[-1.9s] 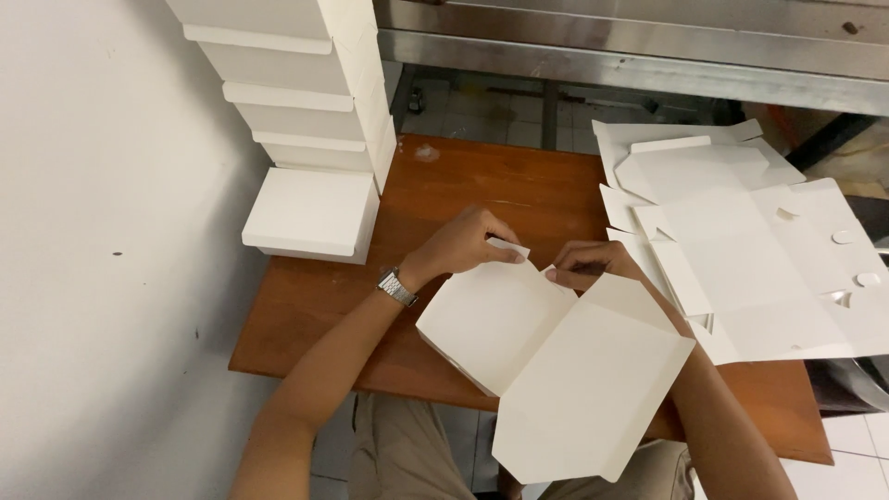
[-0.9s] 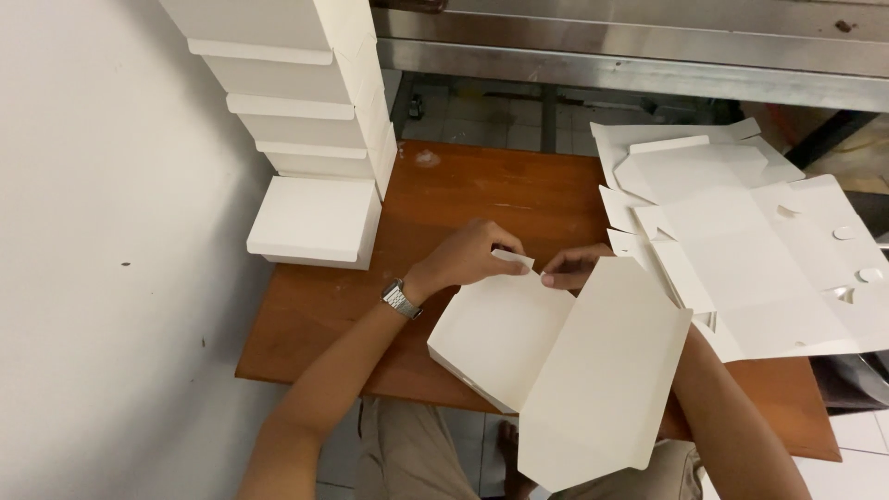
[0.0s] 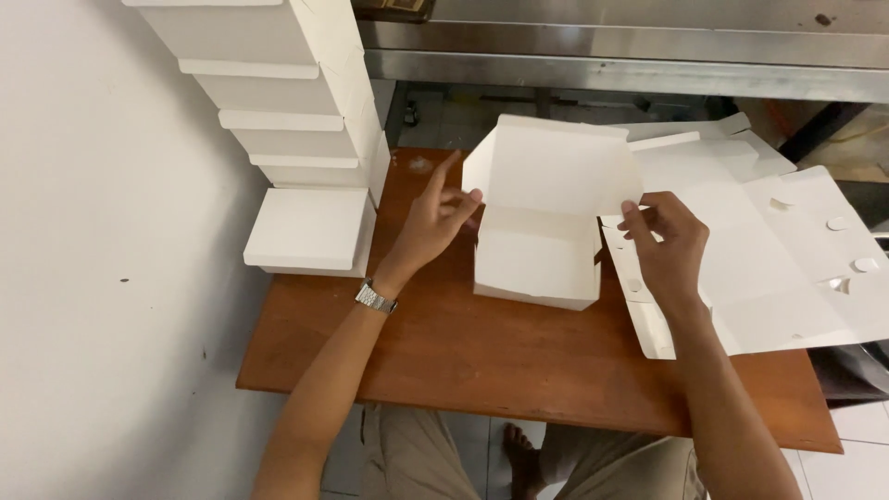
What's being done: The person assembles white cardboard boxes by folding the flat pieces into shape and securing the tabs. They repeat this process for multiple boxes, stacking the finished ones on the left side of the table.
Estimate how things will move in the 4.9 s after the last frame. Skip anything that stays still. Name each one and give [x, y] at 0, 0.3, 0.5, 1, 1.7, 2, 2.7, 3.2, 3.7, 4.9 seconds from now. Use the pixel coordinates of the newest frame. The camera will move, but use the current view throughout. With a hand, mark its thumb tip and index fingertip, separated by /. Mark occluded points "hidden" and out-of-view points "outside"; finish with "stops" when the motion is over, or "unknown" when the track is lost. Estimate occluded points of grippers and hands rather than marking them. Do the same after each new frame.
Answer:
white cardboard box with hinged lid: [542, 229] [536, 244] [536, 242] [528, 243] [534, 244] [532, 242] [526, 222] [524, 222] [525, 222] [557, 248]
left hand: [480, 192]/[455, 157] [486, 218]/[482, 158] [471, 206]/[470, 172] [472, 195]/[472, 177] [476, 253]/[486, 194] [491, 248]/[478, 198] [467, 227]/[472, 218] [477, 255]/[473, 193] [488, 255]/[488, 195] [517, 260]/[494, 177]
right hand: [627, 206]/[630, 207] [580, 229]/[586, 219] [595, 226]/[621, 183] [616, 220]/[613, 180] [600, 259]/[582, 221] [605, 260]/[586, 220] [584, 249]/[583, 209] [587, 269]/[573, 223] [554, 271]/[581, 225] [570, 277]/[624, 190]

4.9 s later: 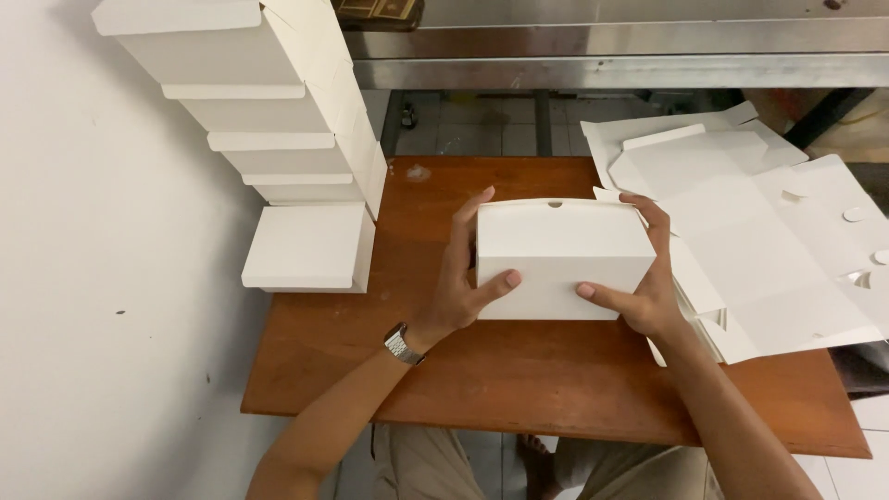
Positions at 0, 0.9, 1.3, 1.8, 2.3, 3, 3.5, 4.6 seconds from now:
white cardboard box with hinged lid: [558, 260] [544, 310] [557, 343] [541, 250] [533, 191] [563, 262] [503, 253] [508, 256]
left hand: [516, 276]/[489, 190] [510, 286]/[519, 249] [536, 326]/[548, 280] [512, 270]/[488, 195] [490, 219]/[460, 187] [530, 292]/[519, 206] [450, 175]/[482, 196] [449, 186]/[484, 217]
right hand: [573, 288]/[627, 195] [654, 282]/[557, 260] [566, 288]/[570, 313] [614, 217]/[580, 211] [567, 255]/[571, 244] [606, 233]/[622, 170] [556, 317]/[538, 235] [595, 258]/[558, 236]

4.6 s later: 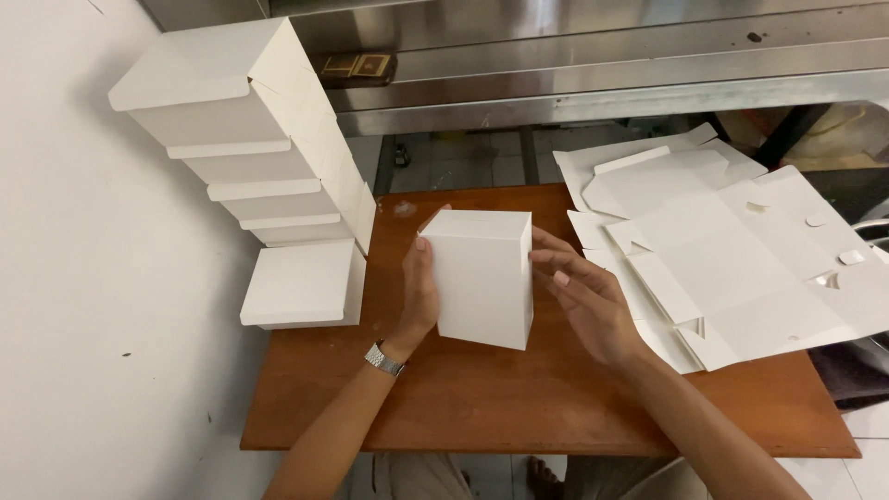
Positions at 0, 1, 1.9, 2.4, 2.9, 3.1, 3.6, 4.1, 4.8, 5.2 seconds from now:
white cardboard box with hinged lid: [479, 278] [484, 282] [486, 283] [469, 278] [478, 261] [488, 264] [507, 274] [528, 288] [490, 252] [510, 258]
left hand: [418, 218]/[455, 243] [430, 244]/[453, 205] [445, 247]/[460, 205] [421, 216]/[442, 198] [494, 287]/[463, 232] [500, 291]/[443, 215] [478, 280]/[488, 249] [509, 330]/[487, 225] [473, 275]/[470, 232] [493, 310]/[457, 210]
right hand: [560, 274]/[527, 256] [668, 249]/[605, 280] [698, 270]/[592, 330] [643, 262]/[579, 301] [500, 319]/[509, 247] [520, 309]/[536, 244] [550, 267]/[542, 242] [570, 295]/[559, 250] [503, 314]/[506, 277] [516, 315]/[531, 307]

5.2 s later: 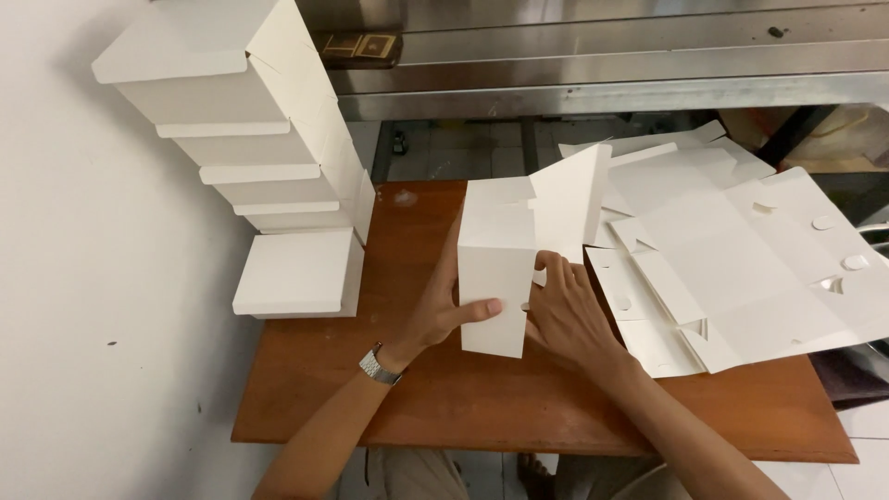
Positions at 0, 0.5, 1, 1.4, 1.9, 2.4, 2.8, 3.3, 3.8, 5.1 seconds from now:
white cardboard box with hinged lid: [517, 253] [474, 204] [530, 224] [518, 255] [514, 264] [510, 264] [511, 268] [516, 262] [511, 260] [513, 282]
left hand: [501, 307]/[465, 201] [412, 222]/[444, 190] [491, 268]/[463, 206] [450, 225]/[453, 222] [451, 263]/[462, 223] [451, 283]/[470, 234] [467, 291]/[462, 236] [479, 294]/[468, 221] [465, 240]/[464, 212] [502, 290]/[482, 284]
right hand: [519, 311]/[534, 303] [628, 225]/[647, 199] [603, 243]/[662, 198] [595, 237]/[590, 219] [574, 268]/[563, 239] [572, 294]/[561, 257] [566, 314]/[553, 263] [546, 301]/[564, 250] [524, 316]/[547, 238] [533, 309]/[534, 290]

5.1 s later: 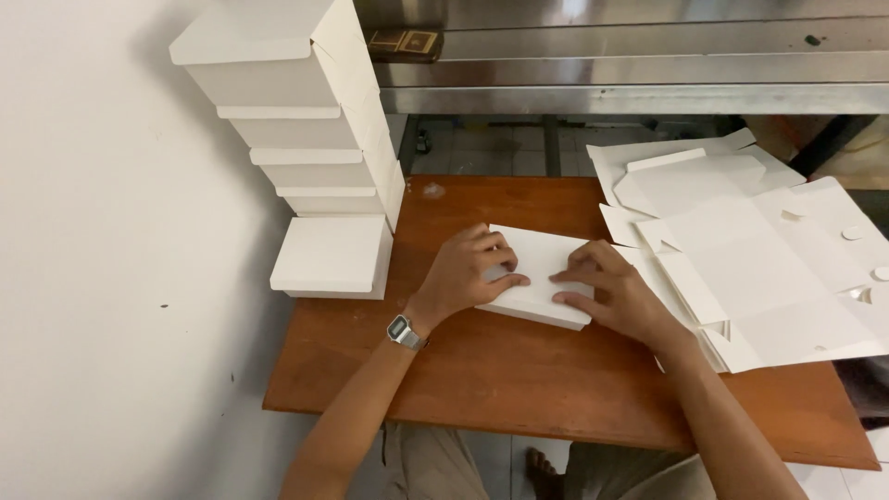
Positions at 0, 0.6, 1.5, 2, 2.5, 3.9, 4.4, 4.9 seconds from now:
white cardboard box with hinged lid: [536, 275] [553, 256] [518, 259] [299, 261] [327, 242] [312, 242] stops
flat white die-cut box blank: [775, 275] [775, 275] [775, 275] [775, 275] [775, 275] [772, 292] [768, 274] [743, 248]
left hand: [529, 278]/[509, 271] [532, 282]/[542, 268] [564, 361]/[480, 265] [368, 305]/[253, 285] [384, 287]/[273, 256] [550, 270]/[553, 276] [540, 279]/[543, 274] [540, 273]/[540, 268]
right hand: [558, 299]/[559, 280] [551, 294]/[543, 280] [553, 332]/[569, 266] [557, 327]/[540, 295] [551, 318]/[536, 301] [665, 300]/[678, 270] [708, 263]/[714, 267] [743, 249]/[750, 243]

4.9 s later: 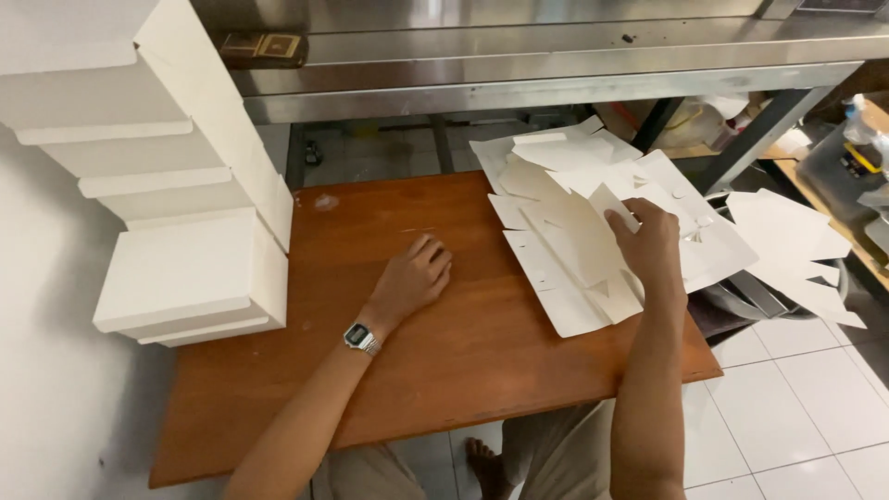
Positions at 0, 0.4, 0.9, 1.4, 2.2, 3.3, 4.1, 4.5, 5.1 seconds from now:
flat white die-cut box blank: [611, 215] [452, 305] [456, 295] [467, 291] [472, 313] [449, 345] [443, 340] [429, 344] [425, 347]
left hand: [451, 266]/[449, 261] [379, 210]/[422, 222] [396, 227]/[372, 208] [407, 223]/[381, 199] [397, 211]/[405, 222] [482, 267]/[473, 256] [408, 244]/[411, 226] [415, 269]/[414, 243] [414, 279]/[396, 237]
right hand: [612, 216]/[616, 210] [580, 293]/[562, 291] [520, 203]/[526, 167] [517, 208]/[519, 193] [514, 209]/[510, 228] [477, 236]/[453, 235] [496, 258]/[505, 229] [462, 285]/[456, 267] [453, 299]/[468, 217]

